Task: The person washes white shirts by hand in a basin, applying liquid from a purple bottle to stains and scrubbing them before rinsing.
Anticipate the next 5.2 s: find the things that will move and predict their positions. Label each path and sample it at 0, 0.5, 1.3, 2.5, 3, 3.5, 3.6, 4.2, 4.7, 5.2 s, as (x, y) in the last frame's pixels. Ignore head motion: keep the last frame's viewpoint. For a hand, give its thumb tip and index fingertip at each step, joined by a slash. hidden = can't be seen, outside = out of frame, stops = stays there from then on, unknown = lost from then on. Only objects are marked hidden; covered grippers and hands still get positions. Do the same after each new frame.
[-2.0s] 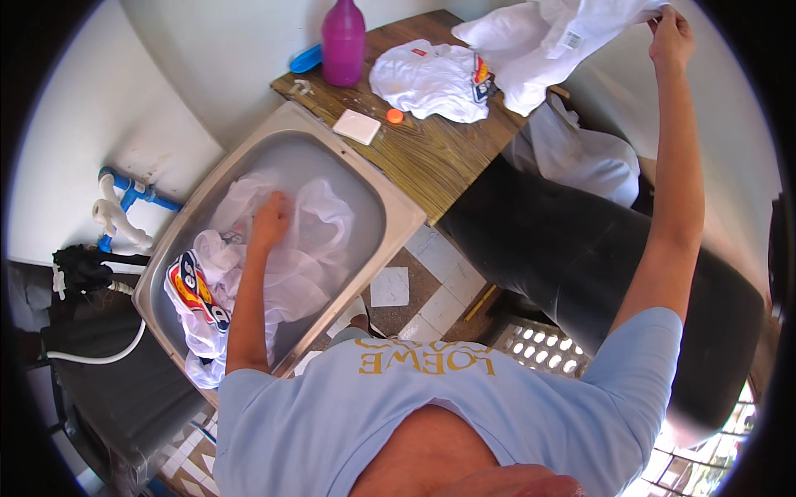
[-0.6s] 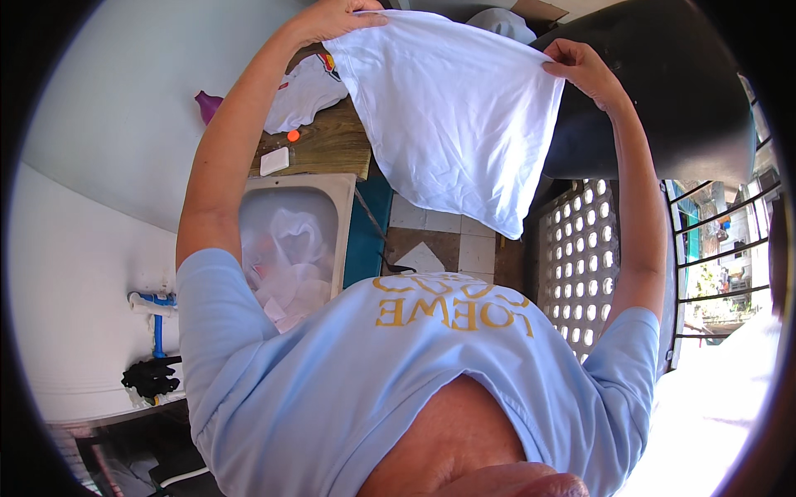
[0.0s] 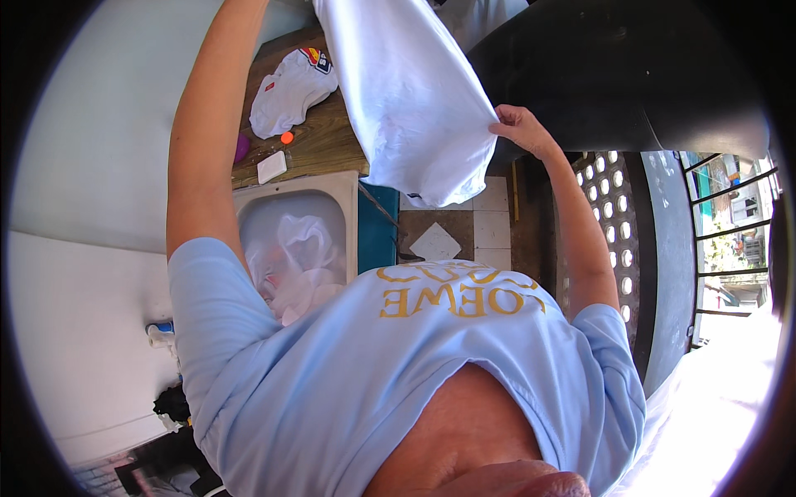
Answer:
white sleeveless shirt with logo: (417, 106) (458, 105) (473, 143) (454, 132) (447, 117) (455, 111) (454, 112) (456, 115) (458, 142) (482, 123)
left hand: outside outside (396, 38)/(398, 35) (347, 84)/(349, 77) (367, 67)/(332, 71) (357, 44)/(324, 58) (353, 39)/(321, 54) (384, 102)/(370, 105) (381, 83)/(374, 82) (388, 79)/(381, 71)
right hand: (492, 127)/(489, 123) (558, 108)/(560, 121) (548, 79)/(510, 93) (576, 16)/(518, 40) (528, 2)/(510, 12) outside/(522, 0) outside (550, 87)/(542, 78) (577, 83)/(530, 89) (621, 96)/(553, 79)

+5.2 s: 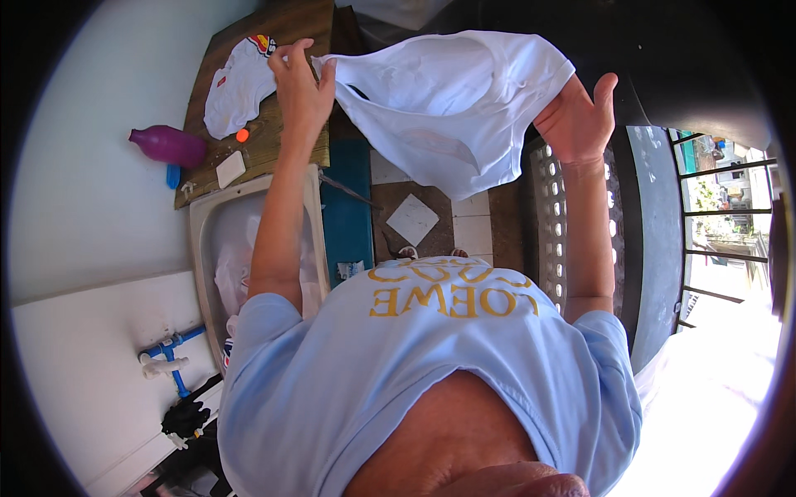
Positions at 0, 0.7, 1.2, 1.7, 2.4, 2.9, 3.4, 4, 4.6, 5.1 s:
white sleeveless shirt with logo: (448, 106) (408, 123) (387, 118) (392, 137) (307, 142) (261, 149) (285, 123) (324, 101) (378, 92) (373, 94)
left hand: (339, 63)/(331, 55) (396, 98)/(399, 85) (395, 110)/(382, 79) (324, 101)/(324, 81) unknown
right hand: (612, 76)/(531, 52) (452, 224)/(425, 195) (442, 118)/(439, 110) (482, 88)/(476, 82) (436, 179)/(431, 183) (432, 175)/(421, 178) (469, 121)/(436, 125) (509, 118)/(470, 115) (562, 142)/(515, 120) (566, 132)/(516, 118)

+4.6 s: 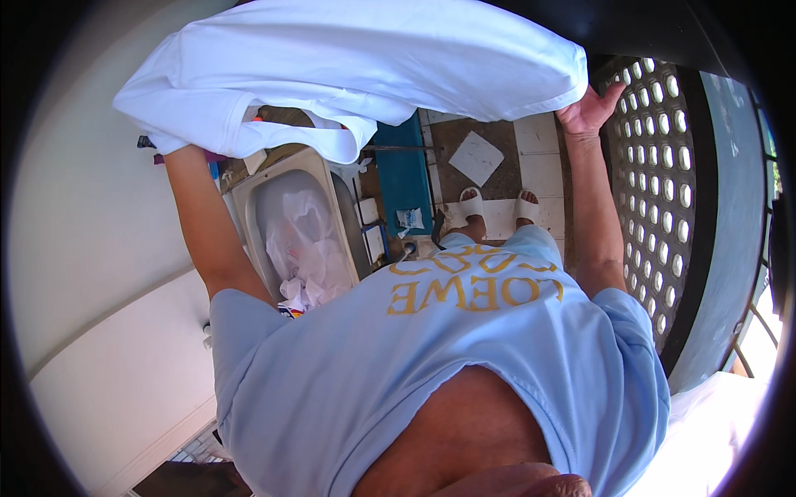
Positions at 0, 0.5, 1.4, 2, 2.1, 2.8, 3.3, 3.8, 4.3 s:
white sleeveless shirt with logo: (348, 65) (334, 75) (343, 63) (371, 63) (397, 50) (402, 59) outside outside (290, 38)
left hand: (191, 75)/(174, 63) (185, 50)/(183, 44) (197, 23)/(225, 0) (278, 1)/outside (324, 19)/(320, 9) (237, 60)/(249, 21) (314, 12)/outside (152, 87)/(162, 72) (146, 89)/(144, 101)
right hand: (616, 82)/(551, 53) (616, 70)/(552, 51) (436, 80)/(433, 59) outside unknown

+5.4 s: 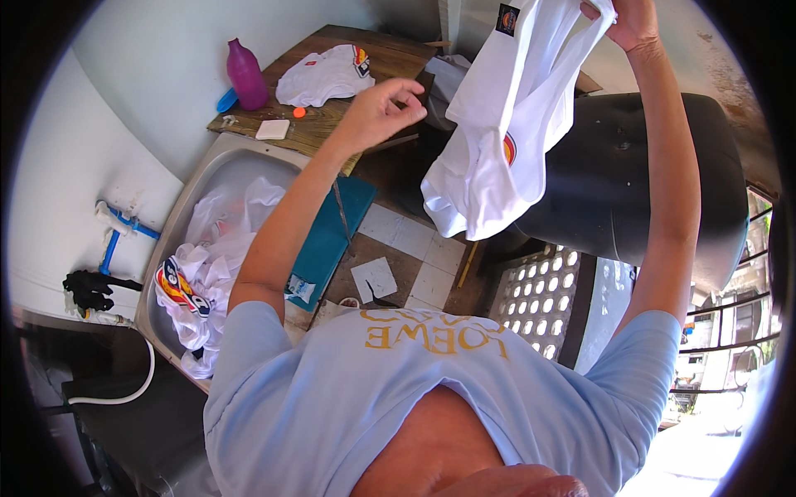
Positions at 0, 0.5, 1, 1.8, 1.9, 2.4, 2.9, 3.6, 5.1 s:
white sleeveless shirt with logo: (507, 124) (523, 139) (466, 149) (477, 139) (476, 145) (457, 144) (464, 134) (458, 142) (458, 143)
left hand: (424, 111)/(422, 91) (479, 100)/(479, 90) (482, 8)/(509, 25) (394, 119)/(387, 114) (401, 106)/(395, 100) (398, 100)/(391, 96) (420, 114)/(411, 89) (457, 60)/(470, 58) (432, 90)/(445, 81)

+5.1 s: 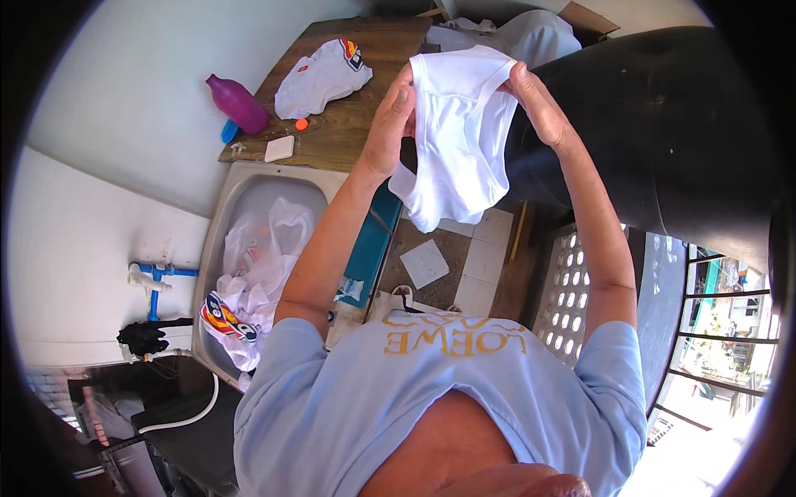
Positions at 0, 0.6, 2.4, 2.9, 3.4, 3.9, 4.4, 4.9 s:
white sleeveless shirt with logo: (458, 134) (444, 163) hidden (239, 221) (285, 236) (288, 242) (281, 234) (272, 228)
left hand: (404, 85)/(426, 64) (377, 110)/(417, 92) unknown
right hand: (517, 66)/(483, 70) (494, 125)/(482, 110) unknown

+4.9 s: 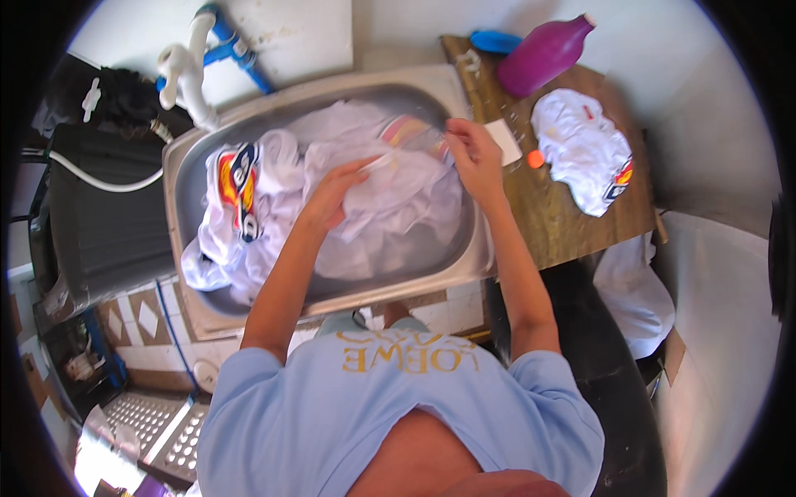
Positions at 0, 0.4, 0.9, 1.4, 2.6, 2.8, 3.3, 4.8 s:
white sleeveless shirt with logo: (396, 180) (393, 183) (389, 190) (358, 210) (365, 202) (358, 199) (352, 193) (393, 163)
purple bottle: (544, 57) (550, 58) (516, 83) (418, 156) (397, 147) (398, 148) (403, 127) (467, 87)
left hand: (369, 177)/(385, 162) (360, 180)/(377, 164) (357, 179)/(371, 169) (320, 197)/(340, 179) (327, 178)/(325, 153) (318, 166)/(330, 144) (311, 169)/(326, 148) (355, 120)/(370, 100)
right hand: (455, 137)/(461, 122) (518, 63)/(578, 57) (497, 114)/(532, 59) (442, 173)/(418, 119) (423, 164)/(399, 117) (421, 167)/(409, 113) (432, 140)/(401, 91) (458, 125)/(495, 67)

